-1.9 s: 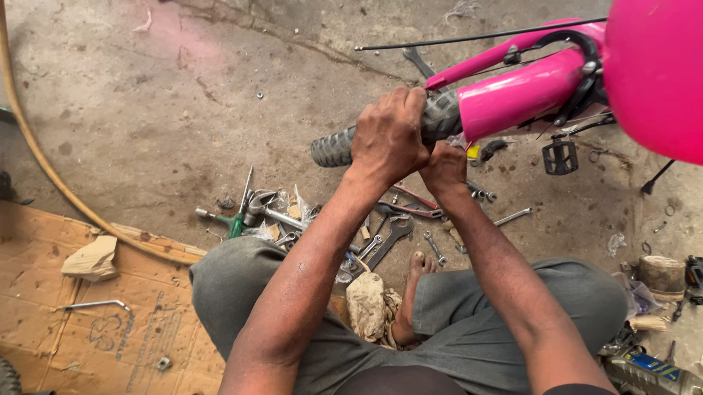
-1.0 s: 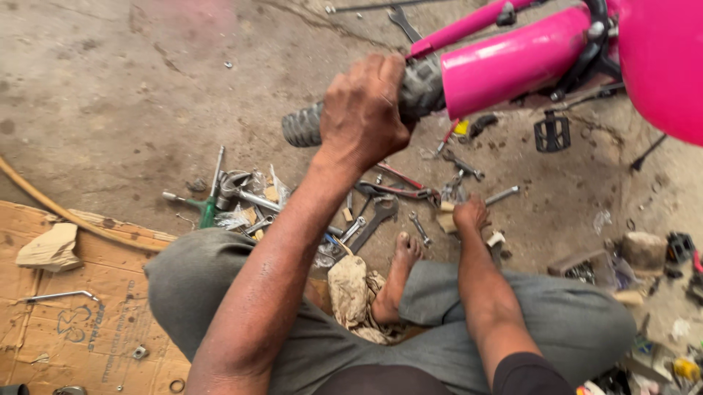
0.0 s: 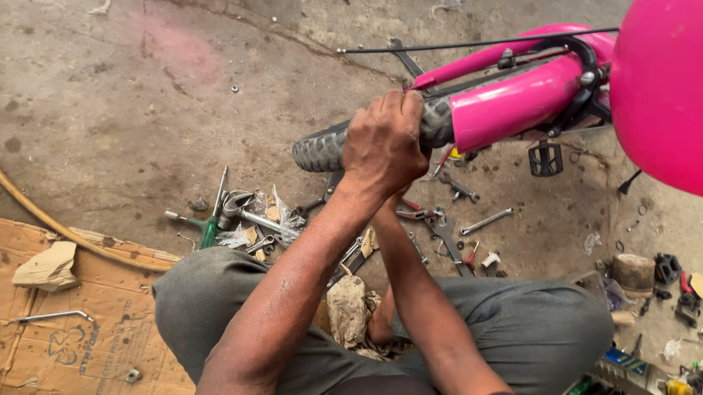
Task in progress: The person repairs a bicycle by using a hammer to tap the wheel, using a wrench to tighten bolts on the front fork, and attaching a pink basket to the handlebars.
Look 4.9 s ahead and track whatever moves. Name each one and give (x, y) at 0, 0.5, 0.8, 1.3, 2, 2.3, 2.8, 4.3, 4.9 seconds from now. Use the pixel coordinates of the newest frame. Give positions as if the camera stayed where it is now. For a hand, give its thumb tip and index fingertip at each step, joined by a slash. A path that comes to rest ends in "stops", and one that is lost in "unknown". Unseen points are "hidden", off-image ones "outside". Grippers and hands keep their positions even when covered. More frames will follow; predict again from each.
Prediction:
left hand: (415, 131)/(409, 110) (416, 131)/(410, 116) (418, 126)/(413, 109) (427, 123)/(415, 103) (433, 134)/(419, 114) (430, 137)/(421, 114) (450, 167)/(426, 106) (439, 108)/(417, 100) (443, 108)/(418, 101)
right hand: (386, 148)/(377, 136) (399, 137)/(405, 132) (443, 125)/(450, 120) (390, 201)/(381, 191) (442, 180)/(449, 166) (445, 210)/(451, 198) (430, 207)/(436, 206) (436, 116)/(415, 107) (422, 133)/(398, 121)

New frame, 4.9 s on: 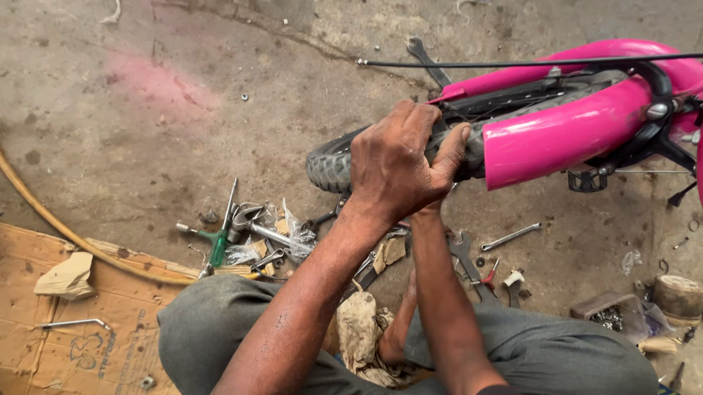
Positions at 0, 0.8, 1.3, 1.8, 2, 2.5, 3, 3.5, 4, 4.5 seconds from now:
pink bicycle with basket: (577, 132) (573, 127) (578, 129) (577, 119) (574, 119) (572, 129) (563, 130) (564, 120) (571, 129) (564, 123)
dark flat spanner: (433, 68) (433, 68) (433, 68) (433, 68) (433, 68) (433, 68) (441, 80) (436, 78) (437, 109) hidden
left hand: (465, 130)/(437, 120) (460, 130)/(432, 124) (461, 128)/(434, 124) (460, 123)/(434, 121) (459, 122)/(432, 120) (464, 133)/(438, 138) (467, 147)/(435, 147) (457, 127)/(428, 134) (458, 127)/(429, 134) (450, 117)/(421, 125)
right hand: (442, 143)/(415, 127) (451, 139)/(420, 125) (454, 138)/(423, 122) (428, 141)/(402, 123) (405, 153)/(385, 137) (427, 117)/(431, 114) (422, 119)/(428, 118) (431, 140)/(436, 139) (427, 167)/(431, 166) (417, 169)/(419, 168)

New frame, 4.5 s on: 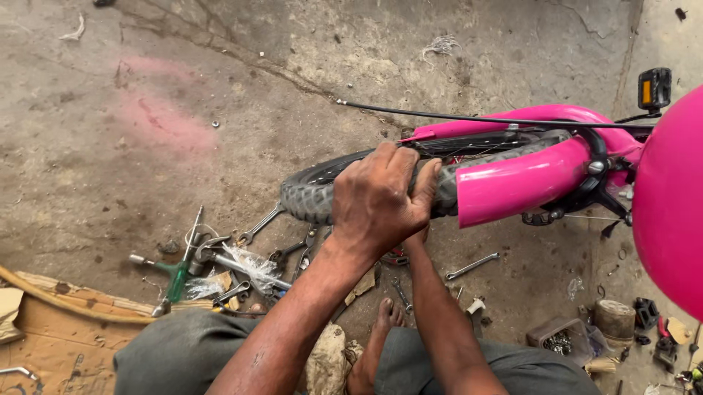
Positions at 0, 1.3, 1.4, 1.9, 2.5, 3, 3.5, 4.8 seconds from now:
left hand: (439, 164)/(411, 169) (452, 171)/(418, 168) (452, 197)/(419, 174) (450, 212)/(428, 170) (444, 189)/(418, 170) (447, 189)/(421, 170) (448, 188)/(418, 174) (442, 178)/(423, 176)
right hand: (393, 196)/(396, 195) (416, 210)/(416, 203) (405, 205)/(403, 201) (348, 210)/(339, 202) (368, 201)/(352, 187) (385, 182)/(366, 165) (380, 178)/(364, 163) (439, 188)/(430, 176)

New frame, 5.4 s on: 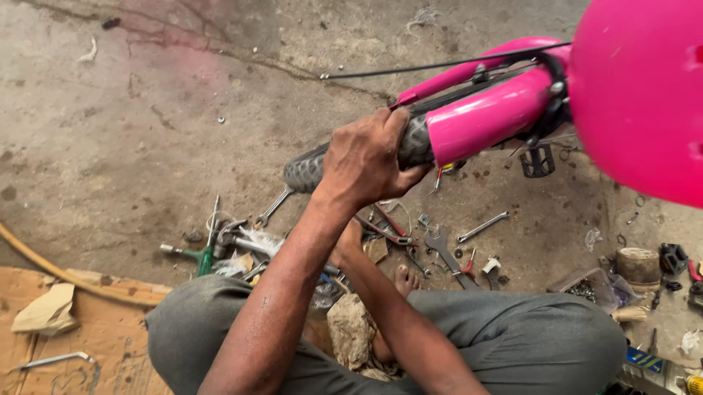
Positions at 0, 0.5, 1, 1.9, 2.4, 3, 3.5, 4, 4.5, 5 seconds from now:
pink bicycle with basket: (505, 110) (515, 101) (519, 102) (512, 110) (501, 106) (509, 99) (497, 104) (488, 105) (485, 112) (491, 114)
slim silver wrench: hidden hidden (378, 220) hidden hidden (451, 162) (478, 136) (482, 119) (478, 125) (476, 141)
left hand: (431, 166)/(404, 115) (440, 158)/(394, 116) (442, 162)/(397, 123) (444, 161)/(402, 122) (441, 157)/(397, 125) (441, 157)/(398, 129) (425, 155)/(386, 128) (422, 159)/(388, 126) (420, 161)/(387, 128) (430, 159)/(391, 132)
right hand: (320, 207)/(318, 197) (346, 168)/(350, 156) (377, 174)/(379, 162) (414, 160)/(386, 142) (414, 158)/(401, 149) (498, 167)/(483, 165) (499, 125)/(516, 111) (483, 120)/(498, 103) (475, 121)/(495, 112) (496, 132)/(493, 130)

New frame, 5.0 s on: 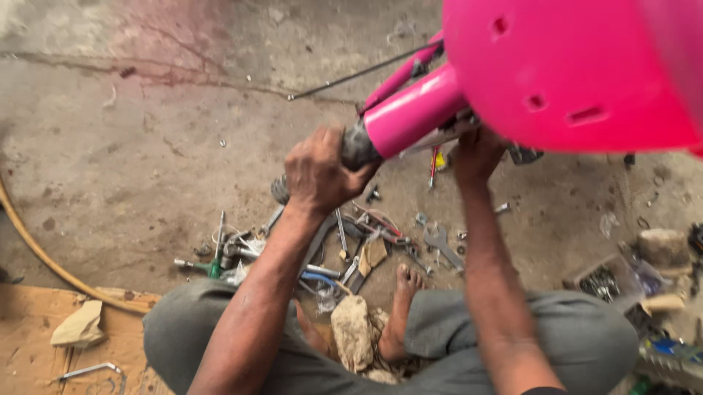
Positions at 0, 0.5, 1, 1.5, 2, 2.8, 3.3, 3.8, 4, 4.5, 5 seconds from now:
pink bicycle with basket: (428, 104) (439, 90) (436, 88) (437, 93) (440, 95) (432, 68) (425, 42) (409, 16) (409, 14) (398, 17) (393, 19)
dark flat spanner: (315, 247) hidden hidden hidden hidden hidden (350, 205) (406, 147) (403, 131) (387, 130) (380, 142)
slim silver wrench: (445, 137) hidden hidden hidden hidden hidden hidden hidden hidden hidden (308, 154)
left hand: (381, 154)/(341, 135) (388, 148)/(349, 122) (387, 150)/(344, 125) (386, 157)/(345, 133) (388, 159)/(345, 136) (388, 113)/(346, 86) (400, 72)/(353, 52) (379, 63)/(328, 44) (379, 61)/(330, 44) (374, 61)/(328, 41) (368, 67)/(321, 49)
right hand: (462, 126)/(460, 124) (362, 183)/(363, 180) (308, 248)/(308, 225) (324, 242)/(330, 233) (355, 196)/(346, 196) (354, 169)/(360, 166) (366, 204)/(358, 205) (420, 145)/(415, 137) (415, 136)/(410, 132) (401, 138)/(401, 138) (398, 156)/(396, 144)

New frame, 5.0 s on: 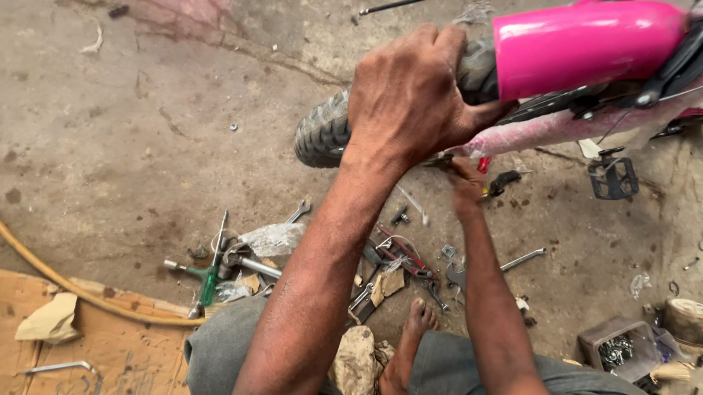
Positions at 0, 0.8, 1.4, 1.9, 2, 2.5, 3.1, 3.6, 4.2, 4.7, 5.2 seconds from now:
pink bicycle with basket: (593, 49) (600, 41) (599, 42) (599, 47) (596, 47) (597, 50) (588, 50) (601, 21) (616, 84) (604, 125) (617, 129)
dark flat spanner: (450, 166) (470, 156) (489, 151) (482, 155) (486, 154) (468, 161) (408, 178) hidden hidden (384, 221) (381, 204)
left hand: (523, 105)/(448, 55) (508, 98)/(440, 55) (508, 106)/(442, 53) (508, 104)/(444, 52) (511, 104)/(444, 54) (508, 106)/(443, 56) (502, 95)/(440, 40) (512, 84)/(446, 47) (513, 144)/(460, 97) (500, 171)/(460, 122) (501, 188)/(465, 127)
right hand: (446, 169)/(448, 155) (471, 159)/(468, 151) (474, 142)/(472, 138) (472, 152)/(468, 143) (479, 148)/(472, 142) (462, 155)/(461, 147) (419, 172)/(420, 160) (414, 154)/(417, 133) (476, 131)/(432, 105) (425, 163)/(406, 151) (419, 177)/(398, 180)

